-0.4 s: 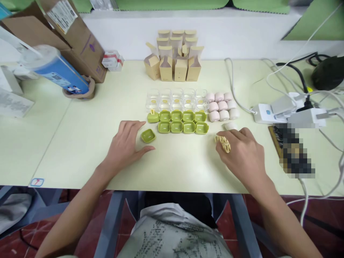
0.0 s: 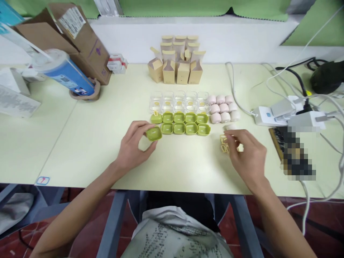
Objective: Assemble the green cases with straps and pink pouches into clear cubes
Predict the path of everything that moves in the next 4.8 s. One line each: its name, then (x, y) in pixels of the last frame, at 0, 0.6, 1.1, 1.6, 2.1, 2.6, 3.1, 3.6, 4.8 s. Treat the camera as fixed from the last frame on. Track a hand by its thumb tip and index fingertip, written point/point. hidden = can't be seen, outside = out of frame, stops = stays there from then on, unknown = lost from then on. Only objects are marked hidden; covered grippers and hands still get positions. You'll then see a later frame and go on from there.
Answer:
green case: (154, 133) (175, 135) (177, 140) (178, 141) (176, 141) (177, 137) (177, 136) (180, 143) (180, 138)
yellow loop strap: (225, 135) hidden hidden hidden hidden (183, 136) (181, 135) hidden hidden
left hand: (157, 137)/(158, 125) (176, 138)/(178, 128) (181, 141)/(182, 133) (182, 142)/(183, 133) (180, 140)/(182, 132) (180, 139)/(180, 130) (180, 138)/(181, 131) (182, 143)/(186, 136) (180, 140)/(184, 134)
right hand: (228, 136)/(223, 135) (178, 140)/(175, 142) (181, 139)/(175, 141) (182, 137)/(176, 143) (180, 138)/(176, 142) (186, 138)/(182, 139) (184, 140)/(180, 140) (182, 139)/(178, 142) (182, 139)/(178, 139)

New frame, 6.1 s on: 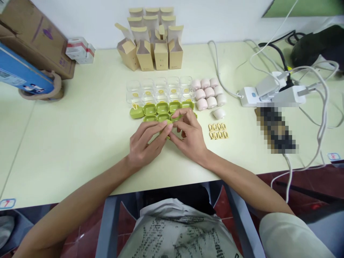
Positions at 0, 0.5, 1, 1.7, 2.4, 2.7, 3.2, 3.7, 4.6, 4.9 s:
green case: (168, 128) (158, 121) (162, 127) (164, 128) (161, 123) (161, 125) (163, 129) stops
yellow loop strap: hidden (176, 117) (166, 126) (167, 125) (169, 124) (166, 124) hidden hidden hidden hidden
left hand: (164, 132)/(175, 127) (165, 130)/(155, 113) (165, 130)/(162, 121) (164, 131)/(166, 126) (167, 132)/(159, 117) (167, 130)/(160, 120) (166, 131)/(163, 124) (165, 132)/(162, 127) (164, 130)/(163, 126) (165, 132)/(165, 128)
right hand: (169, 129)/(170, 132) (175, 122)/(175, 120) (169, 128)/(166, 127) (167, 127)/(168, 132) (171, 127)/(169, 128) (170, 129)/(163, 126) (167, 130)/(165, 132) (166, 127)/(164, 129) (166, 129)/(162, 133) (166, 129)/(161, 133)

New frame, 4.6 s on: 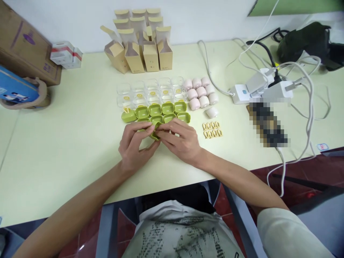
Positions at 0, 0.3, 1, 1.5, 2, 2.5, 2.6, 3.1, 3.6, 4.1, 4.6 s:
green case: (155, 132) (156, 133) (157, 135) (156, 134) (162, 134) (166, 131) (169, 130) (166, 131) (156, 132) (128, 135) (129, 134)
yellow loop strap: hidden hidden hidden hidden hidden hidden hidden (159, 131) (148, 129) (125, 129) (126, 129)
left hand: (158, 133)/(155, 129) (158, 135)/(157, 131) (163, 138)/(157, 129) (166, 144)/(157, 130) (167, 143)/(162, 128) (162, 138)/(161, 126) (161, 137)/(163, 127) (157, 134)/(159, 134) (144, 133)/(147, 133) (125, 132)/(129, 126) (130, 137)/(124, 128)
right hand: (159, 132)/(155, 136) (159, 132)/(154, 136) (164, 134)/(154, 141) (162, 133)/(154, 142) (159, 135)/(156, 122) (161, 130)/(160, 124) (161, 130)/(160, 123) (160, 134)/(156, 125) (160, 133)/(154, 121) (164, 128)/(159, 129) (166, 128)/(158, 131)

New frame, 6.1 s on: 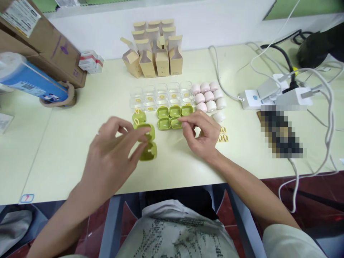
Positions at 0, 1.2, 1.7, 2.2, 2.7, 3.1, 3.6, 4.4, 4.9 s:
green case: (148, 151) (139, 158) (152, 129) (165, 128) (168, 129) (171, 132) (172, 133) (170, 132) (173, 133)
green case: (146, 133) (133, 142) stops
yellow loop strap: hidden (212, 142) (186, 114) (178, 124) hidden hidden hidden (174, 134) (171, 132)
left hand: (145, 138)/(154, 130) (142, 166)/(140, 166) (155, 145)/(146, 133) (170, 141)/(170, 118) (171, 140)/(174, 121) (176, 147)/(176, 125) (176, 146)/(177, 127) (173, 144)/(173, 124) (177, 148)/(174, 127)
right hand: (186, 122)/(177, 124) (215, 142)/(214, 142) (190, 122)/(191, 121) (180, 127)/(180, 126) (174, 135)/(167, 137) (177, 137)/(170, 140) (178, 135)/(173, 139) (175, 134)/(175, 131) (175, 135)/(173, 134)

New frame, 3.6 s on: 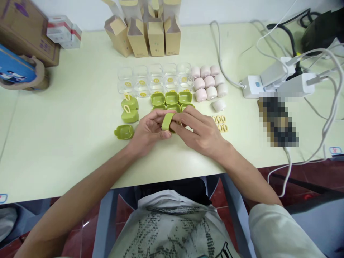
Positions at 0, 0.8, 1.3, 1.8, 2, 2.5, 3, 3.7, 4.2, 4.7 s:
green case: (168, 122) (165, 120) (168, 122) (170, 121) (175, 124) (179, 118) (181, 125) (141, 95) (140, 101) (142, 101)
yellow loop strap: hidden (170, 122) (167, 120) (164, 118) (166, 121) (169, 118) (173, 123) (131, 90) (137, 95) (141, 95)
left hand: (173, 136)/(173, 114) (170, 134)/(170, 111) (174, 139)/(171, 115) (175, 137)/(168, 105) (177, 141)/(168, 110) (172, 125)/(174, 120) (164, 125)/(167, 127) (133, 88)/(122, 94) (131, 95)/(125, 100) (133, 91)/(121, 94)
right hand: (175, 124)/(169, 129) (172, 122)/(172, 119) (172, 124)/(169, 123) (171, 124)/(168, 113) (170, 124)/(168, 117) (175, 118)/(171, 108) (169, 130)/(172, 118) (177, 110)/(177, 106) (172, 115)/(172, 114) (171, 115)/(173, 115)

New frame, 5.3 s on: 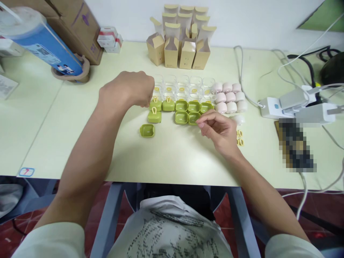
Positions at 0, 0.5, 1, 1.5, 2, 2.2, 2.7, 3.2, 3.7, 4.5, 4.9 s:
green case: (147, 130) (147, 130) (148, 135) (174, 130) (184, 129) (184, 130) (184, 135) (183, 129) (187, 129) (193, 130) (193, 134)
yellow loop strap: hidden hidden (227, 133) (220, 110) (190, 128) (188, 130) (188, 130) (187, 129) (186, 129) (183, 124) (185, 132)
left hand: (157, 100)/(142, 97) (151, 116)/(140, 118) (150, 140)/(148, 142) (173, 140)/(170, 138) (184, 139)/(184, 117) (183, 141)/(185, 120) (185, 142)/(187, 127) (188, 141)/(181, 122) (187, 138)/(182, 122) (183, 131)/(184, 123) (187, 133)/(181, 136)
right hand: (197, 124)/(198, 124) (228, 122)/(218, 118) (230, 139)/(231, 136) (221, 120)/(223, 115) (192, 134)/(190, 136) (188, 133)/(188, 139) (188, 138)/(187, 141) (189, 136)/(181, 134) (186, 134)/(182, 125) (189, 133)/(188, 124) (186, 136)/(185, 128)

